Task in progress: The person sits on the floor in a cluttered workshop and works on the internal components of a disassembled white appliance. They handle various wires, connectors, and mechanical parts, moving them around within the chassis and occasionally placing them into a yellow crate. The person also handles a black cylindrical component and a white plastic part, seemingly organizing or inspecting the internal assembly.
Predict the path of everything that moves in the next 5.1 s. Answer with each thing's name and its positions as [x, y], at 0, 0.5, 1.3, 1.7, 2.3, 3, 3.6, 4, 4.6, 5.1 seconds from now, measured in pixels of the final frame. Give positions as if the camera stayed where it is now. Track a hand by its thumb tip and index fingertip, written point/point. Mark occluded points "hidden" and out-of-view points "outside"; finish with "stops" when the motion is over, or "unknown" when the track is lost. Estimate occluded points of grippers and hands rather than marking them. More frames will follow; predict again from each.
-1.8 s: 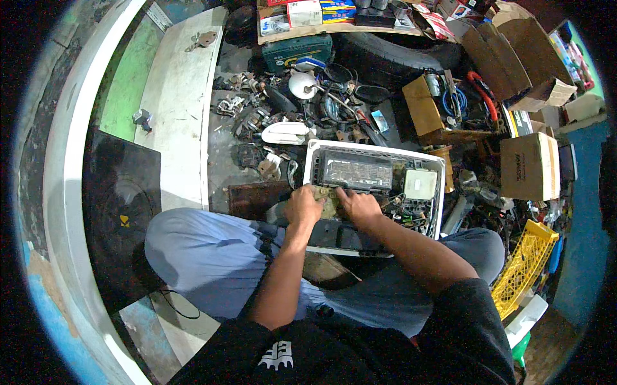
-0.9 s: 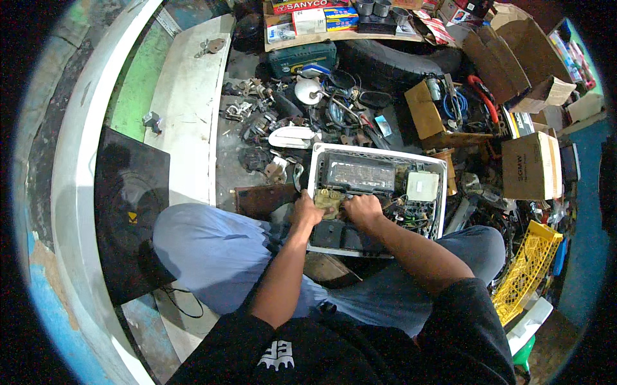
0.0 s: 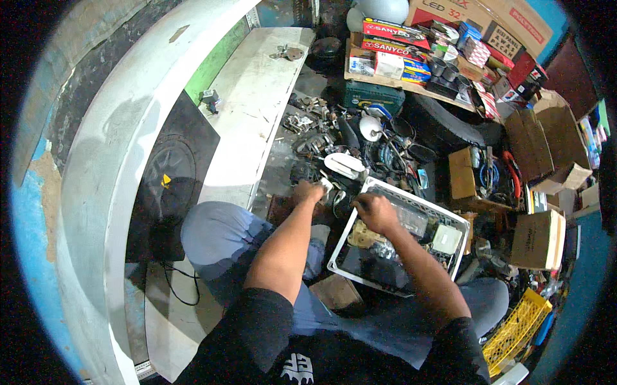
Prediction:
black mechanical part with round disc: [305, 173] [308, 171] [355, 134] [498, 181] [477, 206] [472, 193] [412, 227] [397, 245] stops
left hand: [320, 185]/[305, 185] [306, 172]/[293, 173] [349, 127]/[340, 131] [493, 163]/[482, 155] [462, 206]/[456, 192] [453, 179]/[448, 185] [404, 211]/[392, 213] [395, 236]/[385, 229] [385, 245]/[387, 235] [384, 248]/[390, 229]
right hand: [356, 207]/[359, 202] [317, 180]/[321, 169] [376, 168]/[380, 146] [487, 195]/[487, 168] [467, 215]/[468, 206] [462, 209]/[471, 194] [406, 235]/[416, 224] [391, 256]/[403, 245] [399, 253]/[399, 230] [400, 256]/[401, 230]

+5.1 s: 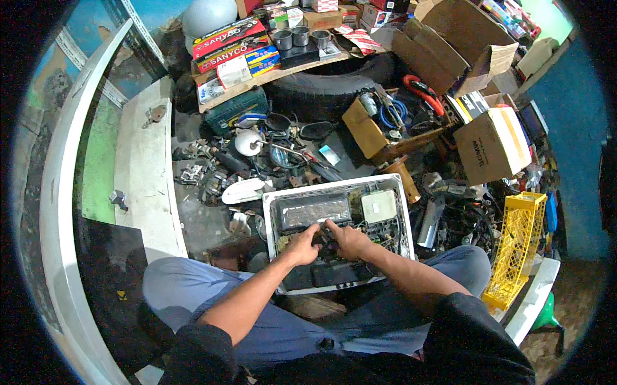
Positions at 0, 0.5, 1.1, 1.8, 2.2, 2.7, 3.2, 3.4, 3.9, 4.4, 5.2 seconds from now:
left hand: [320, 248]/[317, 226] [316, 246]/[317, 223] [317, 244]/[317, 224] [318, 244]/[316, 229] [319, 235]/[313, 230] [317, 236]/[308, 235] [318, 241]/[306, 235] [319, 243]/[304, 235] [321, 246]/[306, 241] [311, 226]/[303, 222] [240, 165]/[232, 160]
right hand: [341, 245]/[328, 219] [336, 244]/[325, 220] [340, 250]/[328, 228] [333, 239]/[330, 226] [330, 239]/[337, 225] [337, 239]/[334, 225] [326, 241]/[332, 227] [328, 256]/[329, 222] [334, 243]/[323, 227] [327, 235]/[326, 213] [278, 172]/[277, 159]

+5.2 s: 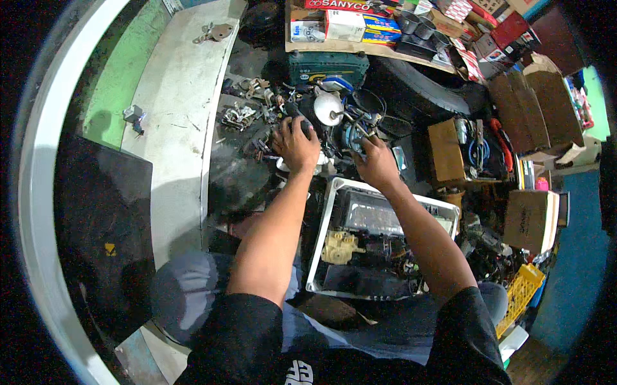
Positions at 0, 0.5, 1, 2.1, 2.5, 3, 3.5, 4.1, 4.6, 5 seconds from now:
flat grey mirror plate: hidden hidden hidden hidden hidden [327, 122] [337, 128] [420, 216] [460, 220] [427, 212]
round silver mirror with metal arm: [329, 109] hidden hidden hidden [333, 131] [366, 140] [372, 141] stops
black side mirror: [297, 117] [293, 119] [309, 127] [335, 122] hidden hidden hidden hidden [318, 134] [318, 134]
left hand: [310, 129]/[302, 119] [309, 127]/[300, 119] [320, 140]/[307, 127] [345, 138]/[338, 126] [305, 145]/[306, 140] [321, 146]/[305, 145] [334, 127]/[329, 123] [424, 224]/[430, 207] [452, 231]/[454, 199] [421, 220]/[420, 193]
right hand: [356, 157]/[358, 142] [328, 124]/[332, 104] [351, 140]/[356, 123] [348, 128]/[347, 118] [335, 135]/[329, 128] [342, 155]/[334, 147] [394, 166]/[389, 152] [444, 220]/[436, 197] [467, 240]/[475, 220] [438, 225]/[442, 217]

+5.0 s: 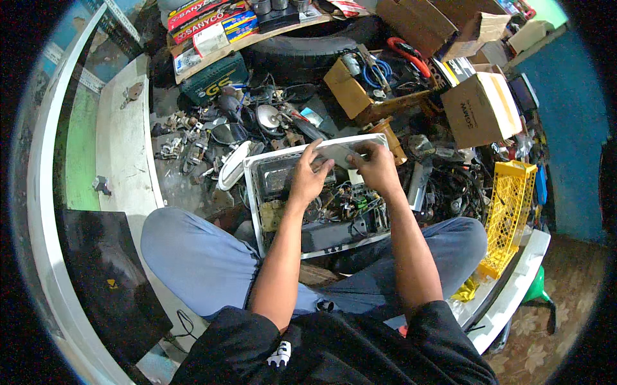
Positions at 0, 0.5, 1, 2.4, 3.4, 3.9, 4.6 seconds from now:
flat grey mirror plate: [336, 151] [347, 149] [345, 152] [339, 150] [340, 148] [335, 152] [323, 153]
left hand: [333, 161]/[320, 138] [336, 172]/[332, 153] [338, 174]/[334, 152] [334, 148]/[330, 132] [335, 161]/[329, 147] [331, 163]/[326, 148] [311, 165]/[306, 154]
right hand: [353, 158]/[357, 149] [360, 158]/[355, 143] [351, 163]/[355, 147] [349, 149]/[345, 142] [351, 154]/[348, 139] [344, 159]/[339, 146] [334, 153]/[339, 141]

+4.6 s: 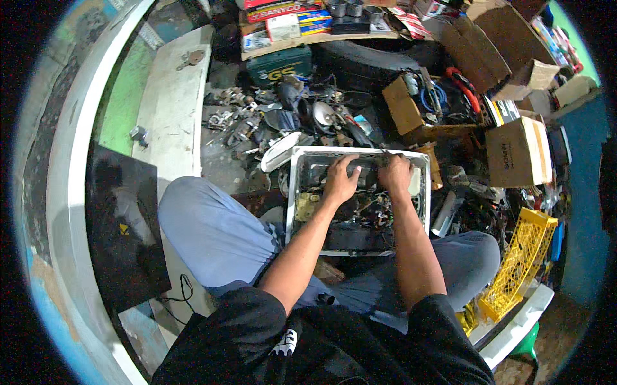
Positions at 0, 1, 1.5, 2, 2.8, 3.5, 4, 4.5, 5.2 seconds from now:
black cylinder with push rod: hidden hidden [220, 101] [220, 101] [231, 118] [284, 116] [362, 147] [386, 163] [389, 169]
left hand: [359, 168]/[356, 156] [228, 85]/[224, 85] [233, 110]/[222, 100] [232, 112]/[230, 110] [237, 128]/[234, 124] [267, 115]/[267, 114] [322, 135]/[330, 123] [353, 156]/[353, 154] [367, 182]/[368, 170]
right hand: [381, 163]/[387, 153] [259, 105]/[257, 92] [244, 115]/[233, 101] [245, 118]/[239, 101] [250, 131]/[237, 116] [299, 123]/[300, 111] [385, 165]/[390, 143] [404, 170]/[408, 150] [405, 174]/[401, 161]

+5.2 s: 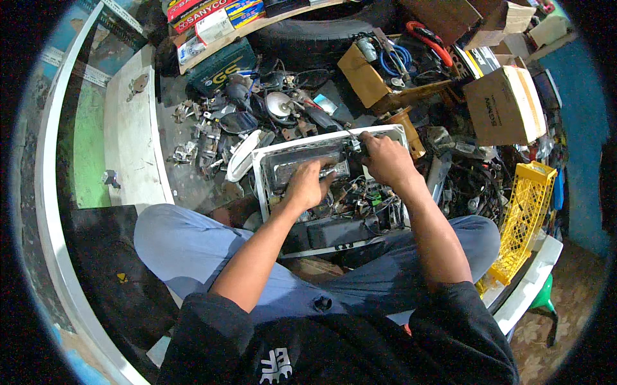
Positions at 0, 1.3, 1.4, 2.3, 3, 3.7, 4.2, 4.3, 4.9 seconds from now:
left hand: [335, 172]/[333, 159] [328, 183]/[321, 149] [330, 181]/[316, 144] [318, 176]/[311, 143] [324, 187]/[306, 145] [327, 187]/[308, 144] [324, 188]/[305, 143] [323, 187]/[304, 142] [328, 184]/[309, 144]
right hand: [375, 153]/[368, 140] [356, 171]/[354, 150] [362, 173]/[359, 146] [355, 172]/[356, 145] [357, 167]/[356, 145] [352, 175]/[354, 143] [360, 175]/[355, 143] [362, 171]/[355, 145] [360, 167]/[357, 159]

